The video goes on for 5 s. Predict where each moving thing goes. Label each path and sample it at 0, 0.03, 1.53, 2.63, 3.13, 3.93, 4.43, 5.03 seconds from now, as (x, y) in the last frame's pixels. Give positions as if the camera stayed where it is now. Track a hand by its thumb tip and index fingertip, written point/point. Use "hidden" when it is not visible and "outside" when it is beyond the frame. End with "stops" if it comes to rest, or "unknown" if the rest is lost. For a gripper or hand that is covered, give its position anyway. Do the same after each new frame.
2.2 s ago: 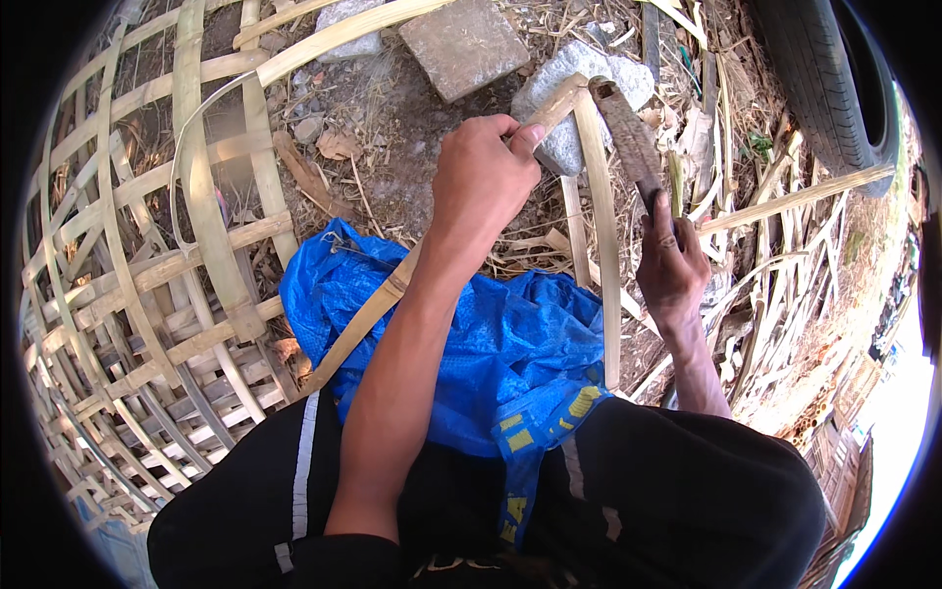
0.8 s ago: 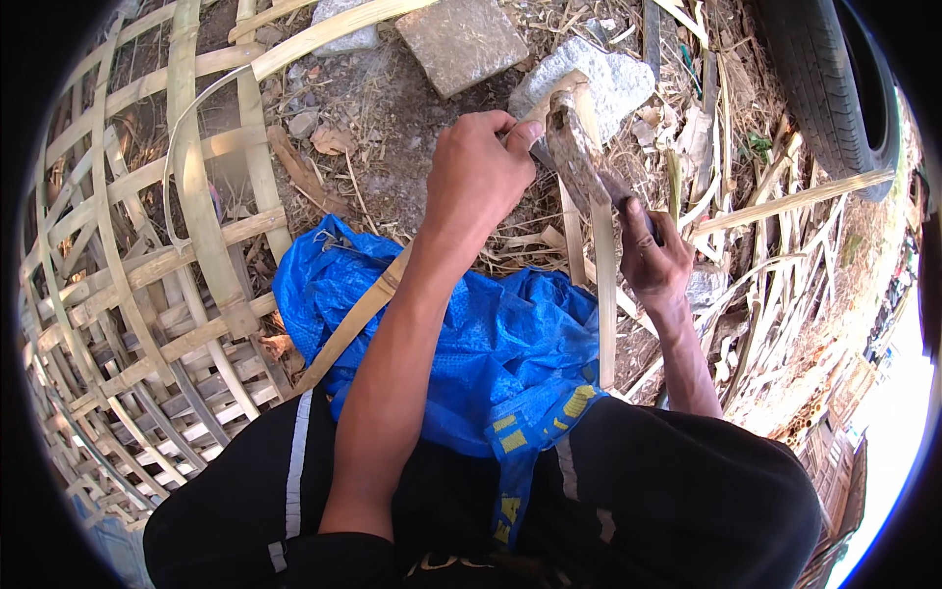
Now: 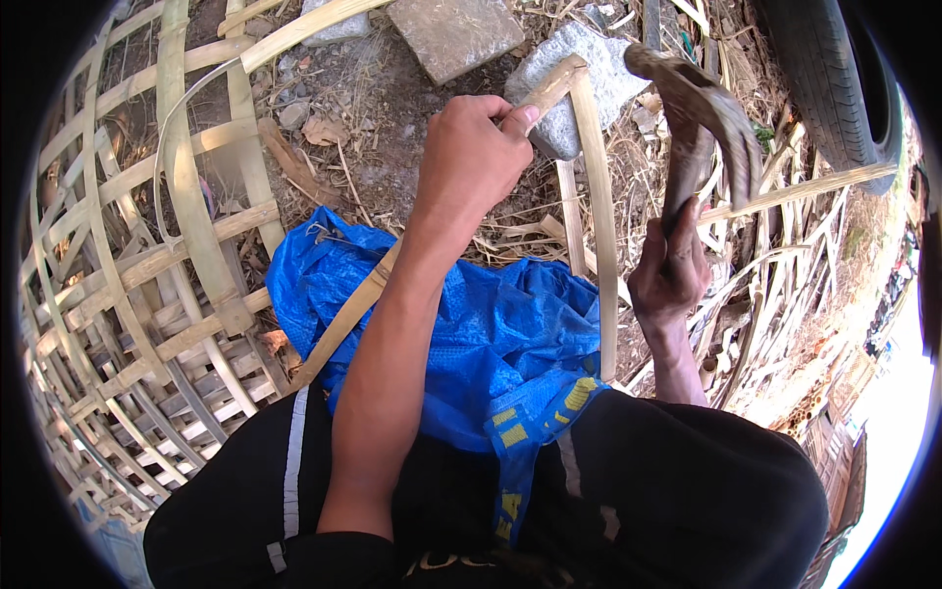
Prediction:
claw hammer: (687, 155) (667, 146) (669, 139) (653, 134) (623, 155) (620, 146) (662, 163) (651, 144)
right hand: (652, 220)/(686, 184) (647, 216)/(677, 177) (648, 209)/(666, 175) (640, 213)/(670, 169) (647, 210)/(648, 182) (644, 198)/(640, 171) (663, 210)/(680, 184) (650, 199)/(672, 165)

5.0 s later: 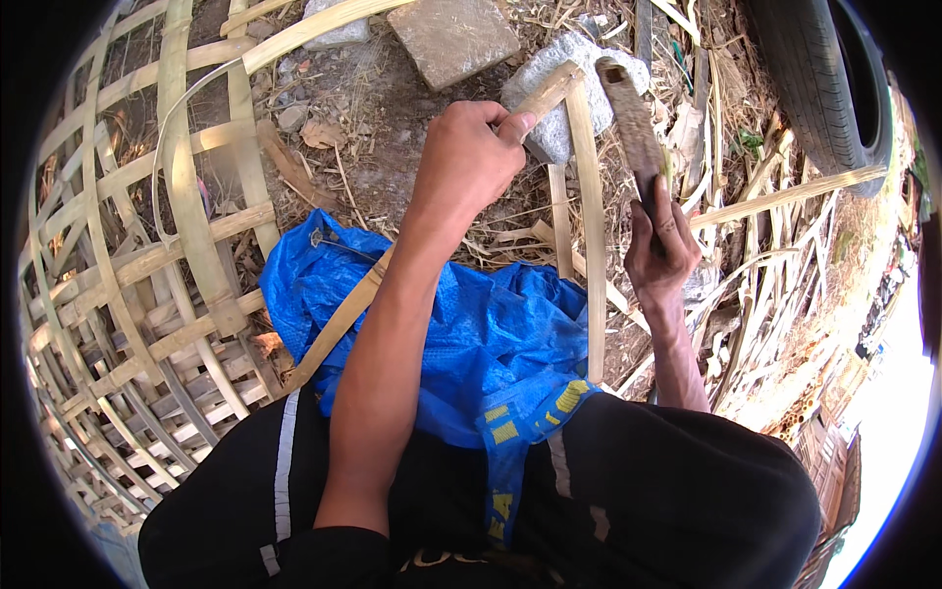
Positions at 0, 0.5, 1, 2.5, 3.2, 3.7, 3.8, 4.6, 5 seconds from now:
claw hammer: (642, 150) (706, 150) (616, 143) (615, 250) (615, 250) (615, 250) (615, 250) (626, 242) (747, 215)
pair of bamboo strips nailed into a V: (570, 80) (575, 82) (566, 83) (579, 101) (562, 96) (581, 79) (593, 70) (553, 88) (543, 92)
white stone chunk: (578, 88) (578, 88) (578, 88) (578, 88) (622, 103) (633, 94) (641, 87) (594, 103) (594, 103)
left hand: (530, 116)/(514, 144) (532, 115)/(514, 141) (521, 113)/(500, 142) (544, 92)/(472, 100) (552, 128)/(472, 129) (569, 101)/(500, 129) (581, 95)/(508, 126) (549, 107)/(481, 136) (541, 111)/(475, 136)
right hand: (640, 203)/(662, 170) (661, 217)/(693, 176) (618, 215)/(635, 165) (589, 275)/(561, 289) (608, 273)/(598, 298) (602, 289)/(601, 310) (608, 292)/(608, 310) (623, 251)/(634, 255) (736, 251)/(693, 263)

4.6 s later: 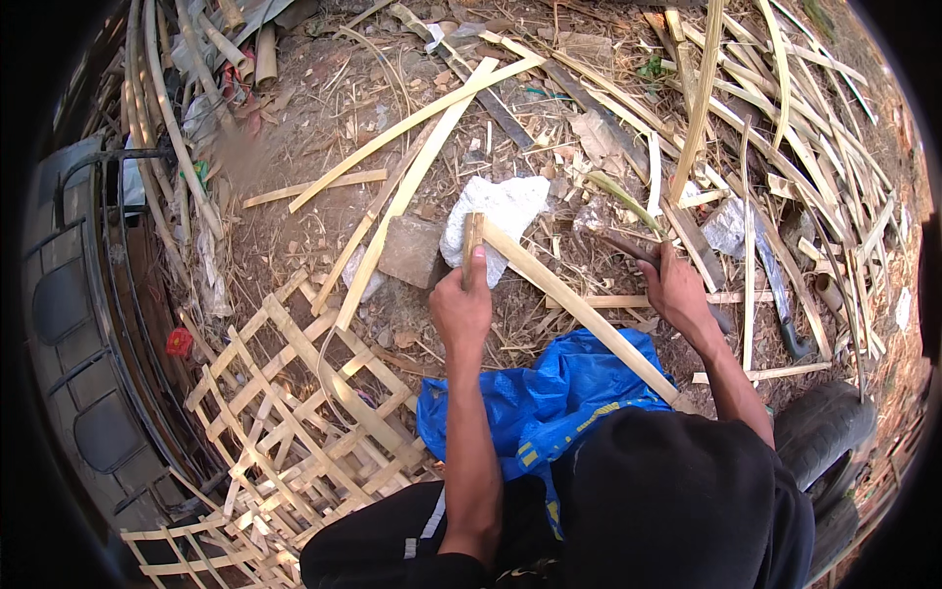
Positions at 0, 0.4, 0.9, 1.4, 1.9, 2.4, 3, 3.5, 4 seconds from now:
claw hammer: (642, 255) (631, 184) (573, 209) (609, 235) (614, 236) (665, 263) stops
pair of bamboo strips nailed into a V: (481, 228) (483, 232) (461, 219) (477, 221) (500, 214) (553, 213) (552, 212) (559, 214) outside
left hand: (481, 249)/(476, 286) (483, 252)/(477, 285) (454, 240)/(464, 274) (468, 240)/(477, 275) (487, 239)/(500, 276) (541, 244)/(545, 276) (541, 243)/(549, 276) (547, 247)/(551, 281) outside/(415, 69)
right hand: (644, 264)/(660, 256) (653, 217)/(642, 254) (594, 233)/(591, 269) (623, 249)/(630, 271) (612, 252)/(630, 228) (546, 224)/(556, 231) (558, 217)/(556, 229) (568, 215)/(563, 237) outside

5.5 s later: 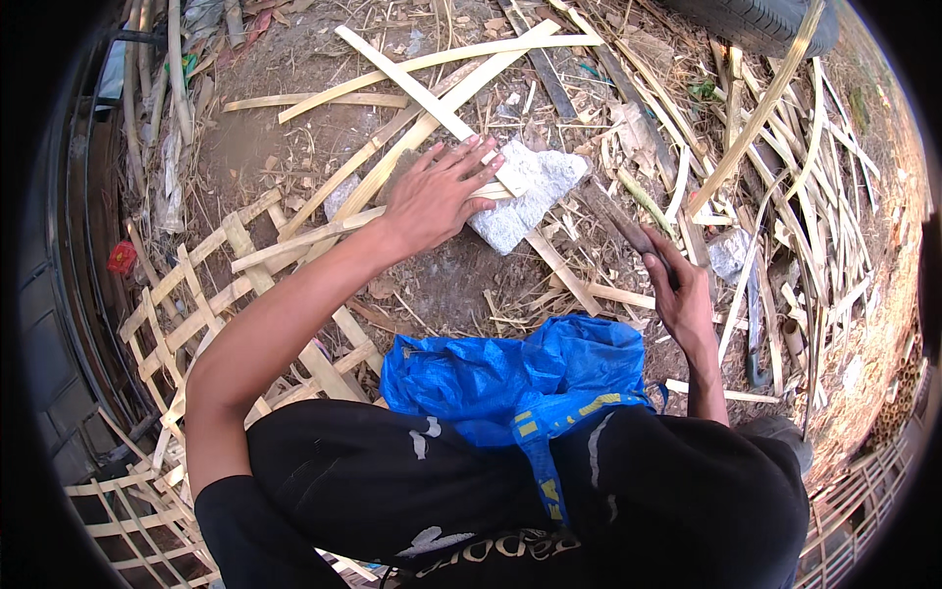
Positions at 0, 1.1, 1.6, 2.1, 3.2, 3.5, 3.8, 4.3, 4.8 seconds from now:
claw hammer: (636, 239) (579, 221) (580, 218) (587, 224) (591, 224) (639, 239) (671, 235) hidden hidden
pair of bamboo strips nailed into a V: (500, 180) (504, 183) (508, 184) (504, 186) (507, 183) (499, 187) (527, 79) hidden hidden
left hand: (491, 202)/(504, 156) (496, 194)/(504, 159) (494, 193)/(504, 159) (492, 195)/(502, 160) (489, 196)/(499, 157) (483, 198)/(492, 157) (494, 113)/(502, 60) unknown
right hand: (647, 256)/(648, 234) (607, 246)/(602, 223) (604, 236)/(601, 221) (606, 251)/(598, 227) (606, 245)/(594, 248) (645, 255)/(636, 257) (646, 231)/(668, 199) outside unknown

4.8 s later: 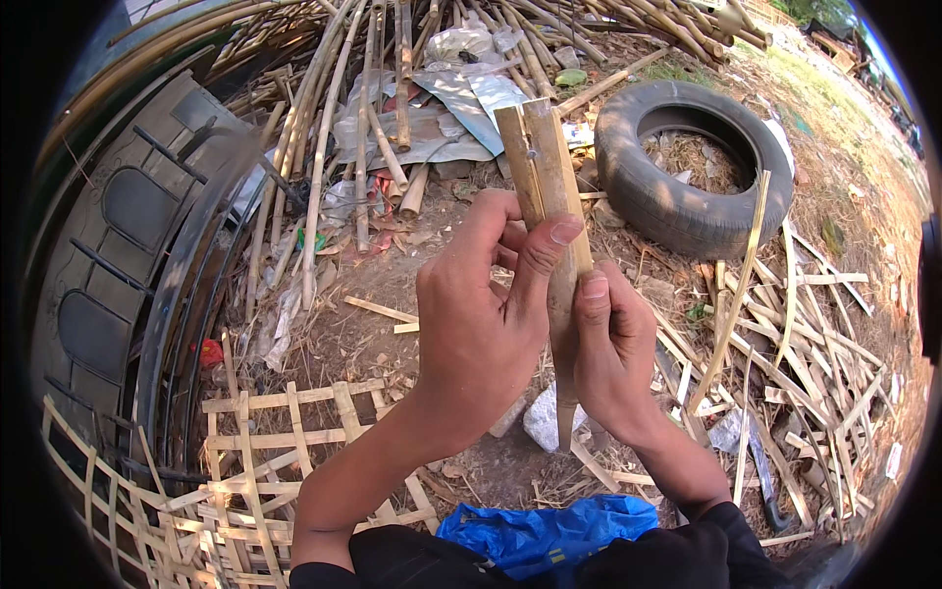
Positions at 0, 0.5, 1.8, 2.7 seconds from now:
pair of bamboo strips nailed into a V: (540, 169) (580, 208) (566, 407) (565, 395)
left hand: (570, 223)/(547, 227) (563, 259)/(550, 255) (553, 416)/(535, 433) (546, 403)/(548, 425)
right hand: (585, 273)/(563, 306) (644, 286)/(644, 321) (595, 435)/(599, 452) (605, 430)/(606, 441)

